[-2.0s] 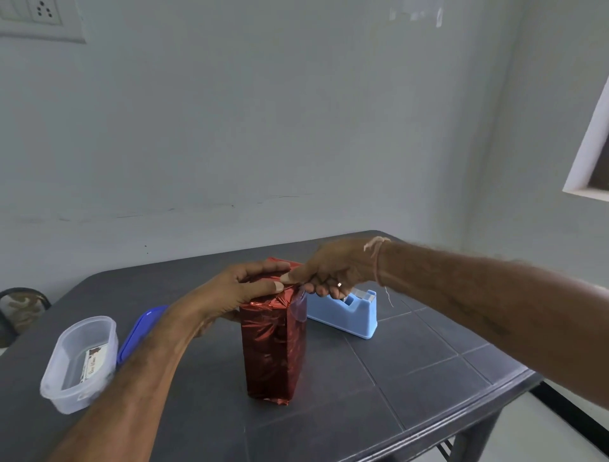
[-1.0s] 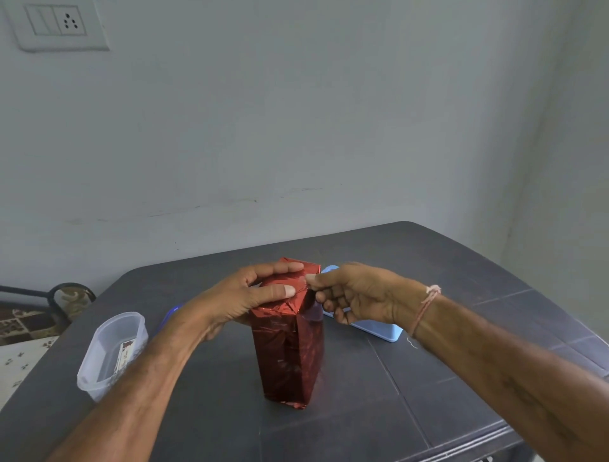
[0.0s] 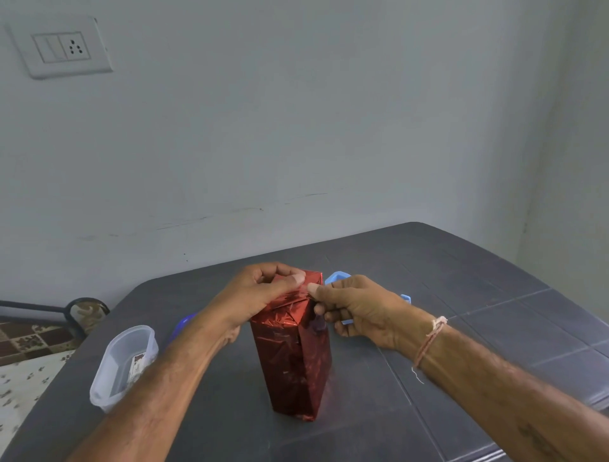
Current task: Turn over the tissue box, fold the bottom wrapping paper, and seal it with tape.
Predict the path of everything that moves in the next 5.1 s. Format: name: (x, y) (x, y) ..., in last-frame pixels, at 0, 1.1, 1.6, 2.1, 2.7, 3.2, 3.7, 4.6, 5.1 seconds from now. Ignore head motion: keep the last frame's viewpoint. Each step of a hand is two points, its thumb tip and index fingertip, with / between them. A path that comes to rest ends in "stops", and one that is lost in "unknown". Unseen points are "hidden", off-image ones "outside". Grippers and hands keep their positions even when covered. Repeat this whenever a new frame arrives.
red foil-wrapped tissue box: (293, 349) (298, 349) (297, 347) (299, 348) (294, 349) (309, 348) (306, 362) (302, 348) (298, 337)
left hand: (303, 275)/(306, 274) (307, 293)/(307, 273) (305, 295)/(305, 275) (305, 295)/(305, 274) (306, 290)/(302, 274) (287, 289)/(286, 277) (289, 333)/(275, 323) (280, 344)/(275, 324) (216, 330)/(210, 323)
right hand: (306, 288)/(314, 301) (311, 294)/(315, 305) (309, 300)/(318, 306) (314, 289)/(321, 302) (297, 333)/(316, 294) (332, 308)/(338, 282) (320, 329)/(316, 312) (316, 319)/(306, 313) (269, 295)/(281, 279)

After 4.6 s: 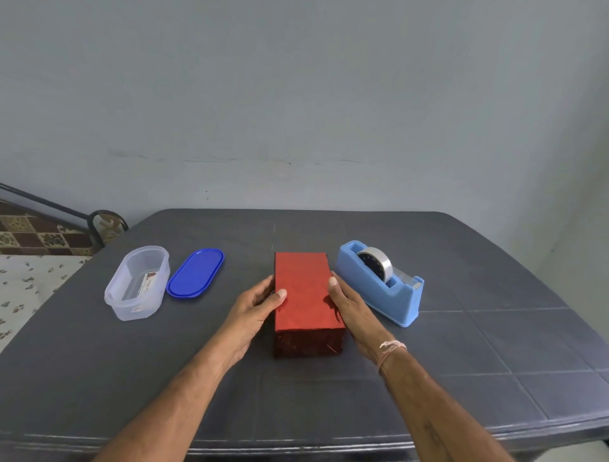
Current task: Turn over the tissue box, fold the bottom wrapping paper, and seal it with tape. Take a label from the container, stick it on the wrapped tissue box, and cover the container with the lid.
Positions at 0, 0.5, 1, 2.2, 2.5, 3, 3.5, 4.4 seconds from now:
clear plastic container: (138, 282) (138, 282) (138, 282) (133, 328) (132, 322) stops
white floral gift label: hidden hidden hidden (135, 309) (138, 282) (236, 289) (301, 303) (295, 306)
left hand: (287, 294)/(285, 275) (230, 265)/(225, 258) (106, 291)/(112, 289) (104, 304)/(108, 312) (84, 289)/(88, 298) (218, 292)/(215, 296) (268, 292)/(279, 300) (267, 301)/(271, 303)
right hand: (327, 279)/(318, 272) (288, 244)/(301, 233) (141, 278)/(154, 265) (136, 301)/(133, 289) (148, 275)/(150, 274) (222, 276)/(221, 276) (283, 295)/(279, 291) (278, 298)/(274, 299)

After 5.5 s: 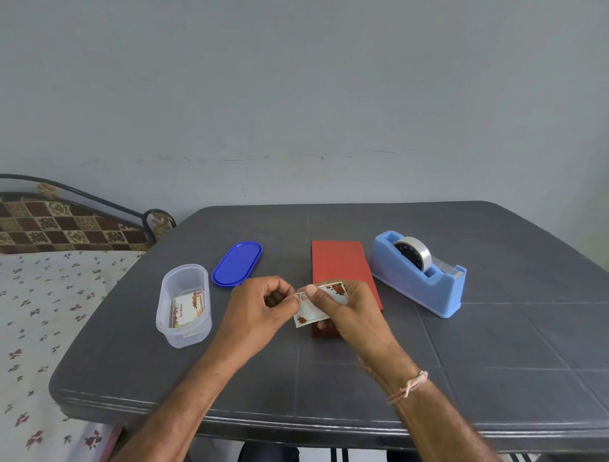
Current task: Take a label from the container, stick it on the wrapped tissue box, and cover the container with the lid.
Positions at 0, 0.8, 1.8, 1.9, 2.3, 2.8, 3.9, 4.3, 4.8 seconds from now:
white floral gift label: (319, 304) (311, 306) (314, 306) (313, 307) (312, 307) (308, 310) stops
left hand: (298, 298)/(299, 306) (286, 301)/(296, 305) (292, 300)/(297, 301) (292, 299)/(297, 300) (289, 300)/(293, 303) (283, 304)/(292, 308) (285, 306)/(290, 306) (282, 307)/(293, 312) (273, 310)/(295, 312)

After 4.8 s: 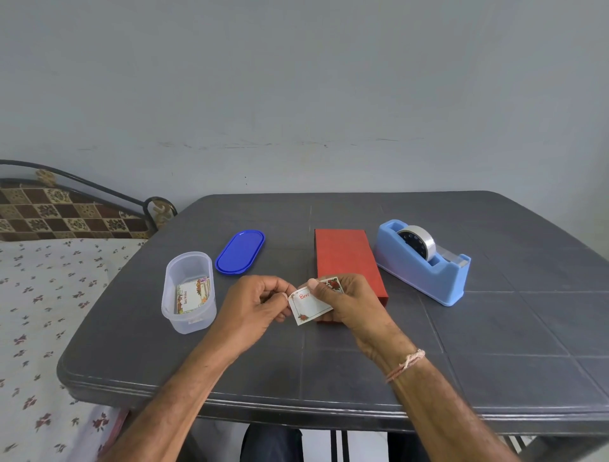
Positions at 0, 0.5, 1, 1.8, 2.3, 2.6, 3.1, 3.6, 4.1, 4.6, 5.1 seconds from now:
white floral gift label: (314, 300) (320, 297) (318, 297) (317, 297) (314, 301) (312, 303) (306, 317) (316, 312) (317, 311) (315, 314) (312, 319)
left hand: (279, 297)/(301, 299) (292, 292)/(299, 291) (288, 294)/(295, 295) (286, 295)/(293, 296) (285, 291)/(290, 295) (282, 294)/(287, 297) (285, 291)/(281, 294) (294, 299)/(292, 294) (291, 294)/(299, 295) (289, 300)/(293, 299) (284, 307)/(290, 312)
right hand: (309, 281)/(302, 293) (312, 280)/(304, 289) (303, 288)/(301, 289) (306, 288)/(301, 288) (305, 293)/(301, 291) (304, 296)/(300, 296) (300, 306)/(296, 301) (303, 294)/(300, 296) (303, 293)/(299, 292) (299, 294)/(296, 297) (295, 300)/(293, 304)

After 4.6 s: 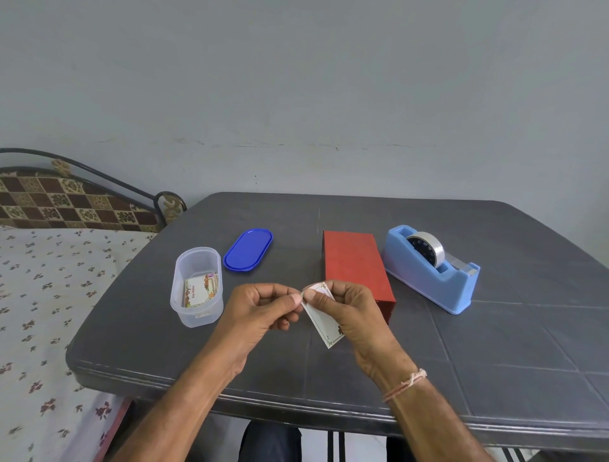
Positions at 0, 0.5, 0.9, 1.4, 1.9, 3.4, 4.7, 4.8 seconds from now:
white floral gift label: (323, 314) (320, 320) (319, 320) (321, 319) (319, 331) (323, 278) (318, 281) (319, 283)
pale yellow label backing paper: hidden hidden hidden hidden hidden (291, 317) (277, 297) (278, 297)
left hand: (298, 299)/(301, 299) (292, 306)/(298, 311) (288, 305)/(301, 308) (292, 307)/(297, 313) (296, 304)/(302, 311) (267, 300)/(271, 296) (278, 292)/(275, 272) (278, 291)/(274, 274)
right hand: (308, 294)/(304, 296) (304, 300)/(301, 304) (305, 298)/(301, 303) (305, 301)/(305, 289) (301, 304)/(301, 298) (346, 258)/(349, 250) (339, 261)/(342, 252) (339, 261)/(343, 252)

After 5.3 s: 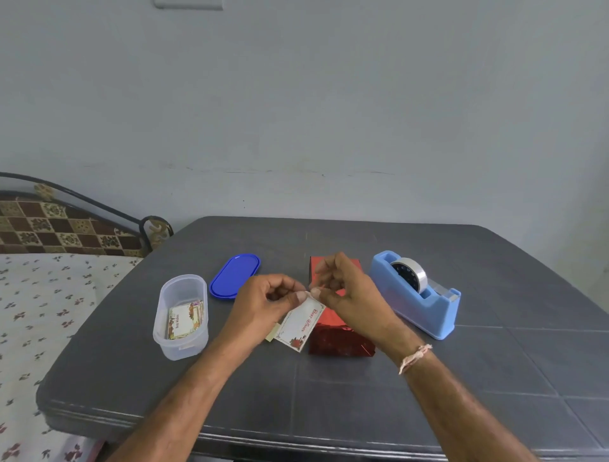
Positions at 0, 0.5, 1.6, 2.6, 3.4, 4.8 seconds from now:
white floral gift label: (300, 323) (311, 298) (348, 270) (337, 274) (331, 269) (336, 283)
left hand: (306, 292)/(306, 293) (299, 280)/(295, 277) (323, 267)/(326, 274) (314, 275)/(318, 280) (311, 264)/(311, 263) (320, 271)/(315, 280)
right hand: (313, 290)/(319, 275) (315, 300)/(316, 304) (363, 274)/(365, 269) (354, 271)/(360, 260) (350, 263)/(359, 257) (352, 281)/(357, 288)

